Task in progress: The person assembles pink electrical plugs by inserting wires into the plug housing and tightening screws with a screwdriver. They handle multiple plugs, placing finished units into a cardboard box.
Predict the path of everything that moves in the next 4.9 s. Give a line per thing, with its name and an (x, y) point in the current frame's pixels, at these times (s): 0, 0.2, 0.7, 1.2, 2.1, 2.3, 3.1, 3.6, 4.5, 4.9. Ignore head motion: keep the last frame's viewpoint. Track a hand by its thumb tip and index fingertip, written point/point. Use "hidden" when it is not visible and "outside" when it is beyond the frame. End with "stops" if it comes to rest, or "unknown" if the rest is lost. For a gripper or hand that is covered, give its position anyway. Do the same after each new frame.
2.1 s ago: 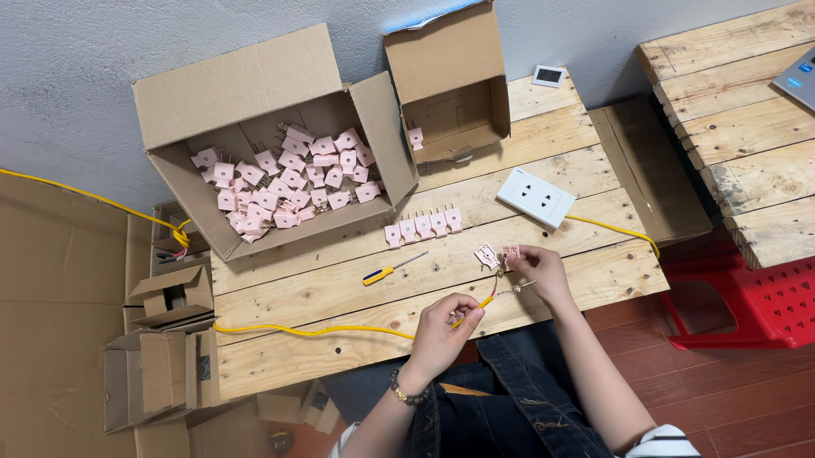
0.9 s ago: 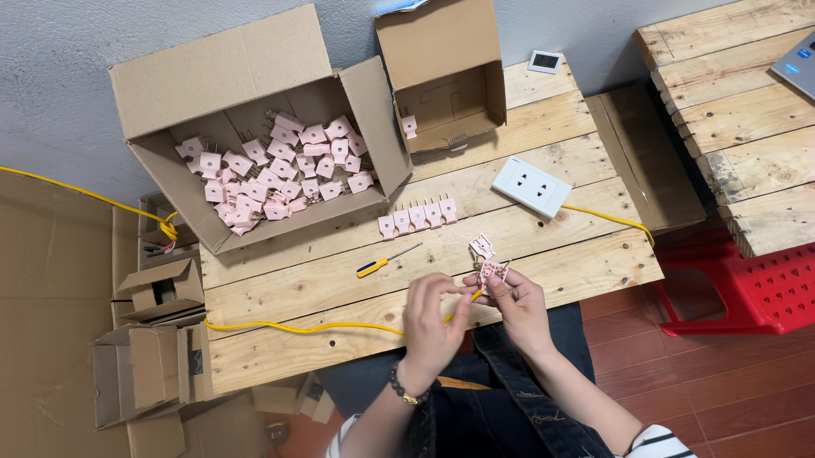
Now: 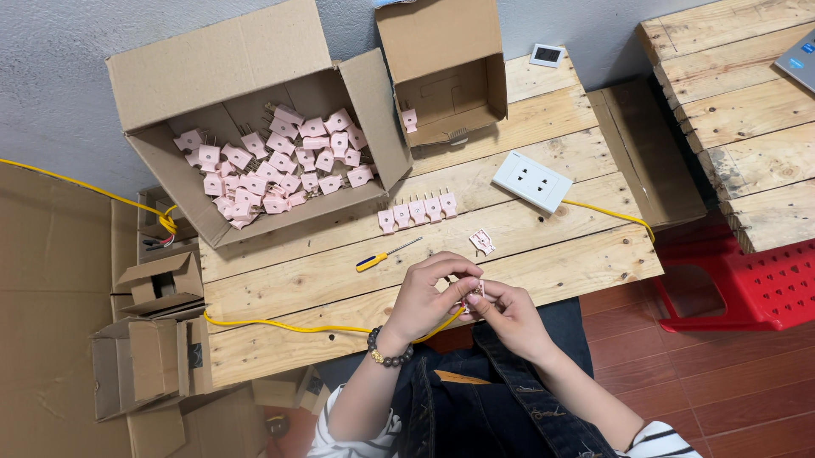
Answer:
pink plug body with prongs: (474, 294) (474, 296) (488, 277) (486, 275) (477, 292) (472, 297) (465, 307) (477, 290) (489, 273) (481, 285)
left hand: (475, 279)/(480, 273) (476, 278)/(481, 272) (466, 271)/(456, 245) (479, 293)/(490, 299) (464, 281)/(476, 278) (462, 283)/(471, 285) (460, 293)/(466, 297) (474, 275)/(473, 262) (484, 287)/(488, 297) (475, 251)/(471, 237)
right hand: (469, 295)/(453, 288) (469, 297)/(455, 292) (491, 275)/(480, 286) (499, 270)/(480, 266) (483, 279)/(466, 288) (474, 283)/(460, 298) (459, 308)/(456, 321) (465, 290)/(459, 294) (487, 269)/(479, 276) (481, 280)/(469, 281)

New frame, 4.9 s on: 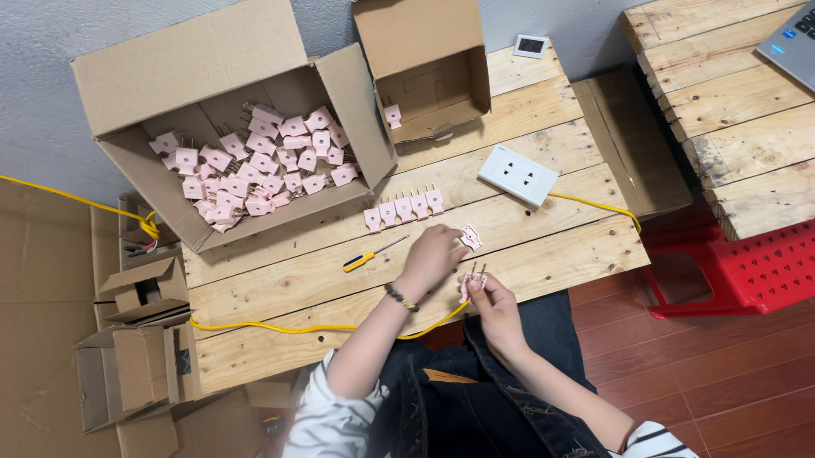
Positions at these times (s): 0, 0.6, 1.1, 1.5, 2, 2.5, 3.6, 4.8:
pink plug body with prongs: (472, 284) (475, 283) (469, 293) (472, 294) (464, 300) (466, 297) (442, 319) (453, 285)
pink plug cover: (470, 237) (461, 232) (466, 292) (472, 291) (463, 298) (464, 296) (442, 319) (452, 284)
yellow electrical cable: (321, 328) (322, 329) (320, 335) (319, 333) (317, 335) (317, 337) (314, 348) (318, 329)
left hand: (466, 249)/(462, 235) (470, 244)/(459, 224) (473, 303)/(474, 289) (471, 310)/(474, 296) (461, 315)/(466, 303) (462, 320)/(465, 307) (467, 252)/(468, 251) (462, 292)/(455, 274)
right hand: (472, 279)/(460, 280) (474, 280)/(461, 279) (468, 289)/(459, 283) (475, 291)/(465, 283) (470, 310)/(453, 280) (457, 308)/(450, 286) (435, 334)/(437, 329) (450, 296)/(451, 274)

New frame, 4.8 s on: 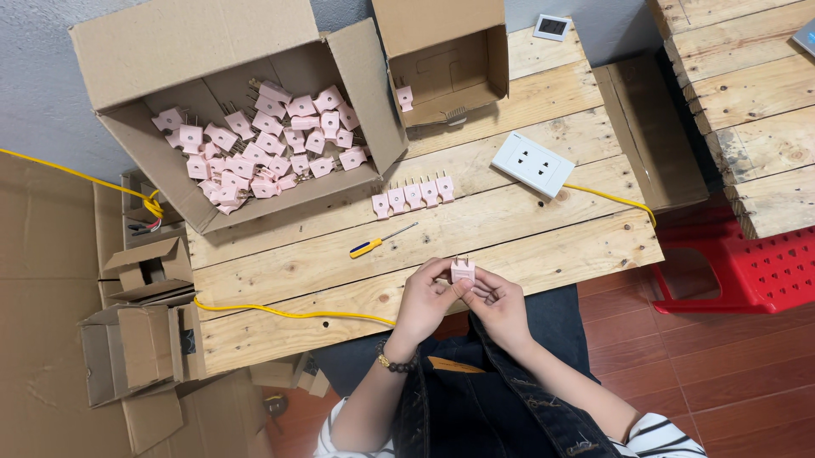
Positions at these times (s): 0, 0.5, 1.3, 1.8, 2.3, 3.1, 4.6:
pink plug body with prongs: (462, 274) (464, 272) (473, 225) (467, 223) (467, 225) stops
pink plug cover: (462, 274) (464, 272) (473, 225) (467, 223) (467, 225) stops
yellow electrical cable: (323, 314) (325, 317) (326, 295) stops
yellow and blue screwdriver: (373, 244) (373, 244) (377, 247) (434, 262) (430, 259) (435, 252) (437, 243)
left hand: (472, 282)/(465, 263) (467, 276)/(465, 260) (372, 259)/(375, 236) (435, 270)/(432, 259) (433, 267)/(432, 256) (442, 252)/(425, 242) (447, 245)/(436, 234)
right hand: (459, 285)/(461, 263) (456, 286)/(461, 261) (466, 235)/(467, 222) (461, 232)/(460, 222) (459, 235)/(462, 229) stops

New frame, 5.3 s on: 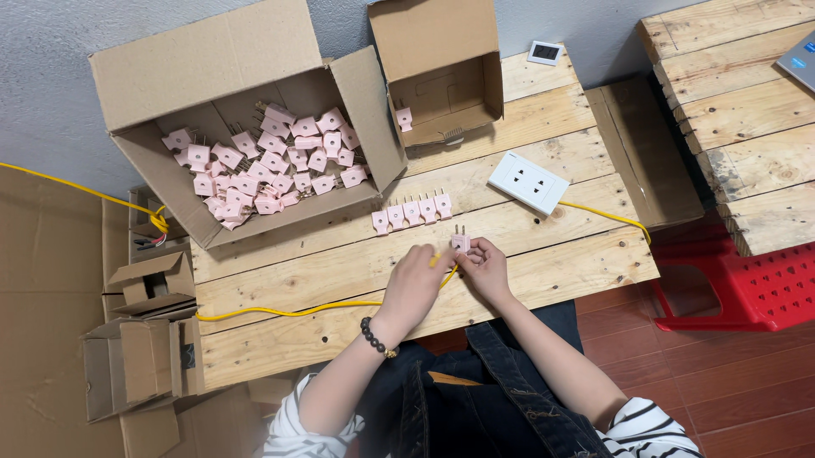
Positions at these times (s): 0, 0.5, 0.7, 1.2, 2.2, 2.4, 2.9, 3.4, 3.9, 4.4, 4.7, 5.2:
left hand: (447, 267)/(449, 256) (450, 263)/(439, 259) (448, 269)/(449, 258) (445, 268)/(450, 261) (450, 261)/(433, 246) (452, 268)/(453, 257) (445, 266)/(439, 255) (444, 266)/(433, 266) (444, 277)/(435, 269) (440, 266)/(430, 273) (440, 269)/(435, 259) (427, 267)/(437, 275)

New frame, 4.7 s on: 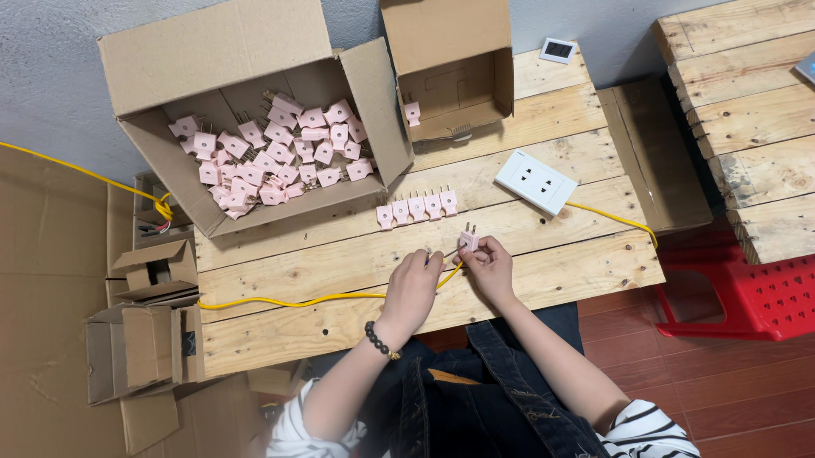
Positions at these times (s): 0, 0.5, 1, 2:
pink plug body with prongs: (467, 240) (470, 240) (466, 239) (484, 243)
pink plug cover: (467, 240) (470, 240) (466, 239) (484, 243)
yellow and blue screwdriver: (432, 263) (427, 271) (431, 262) (386, 253)
left hand: (444, 266)/(439, 256) (431, 264)/(440, 272) (434, 268)/(439, 256) (495, 329)/(502, 323)
right hand: (460, 250)/(466, 245) (461, 248)/(468, 244) (459, 250)/(464, 244) (479, 245)/(472, 222)

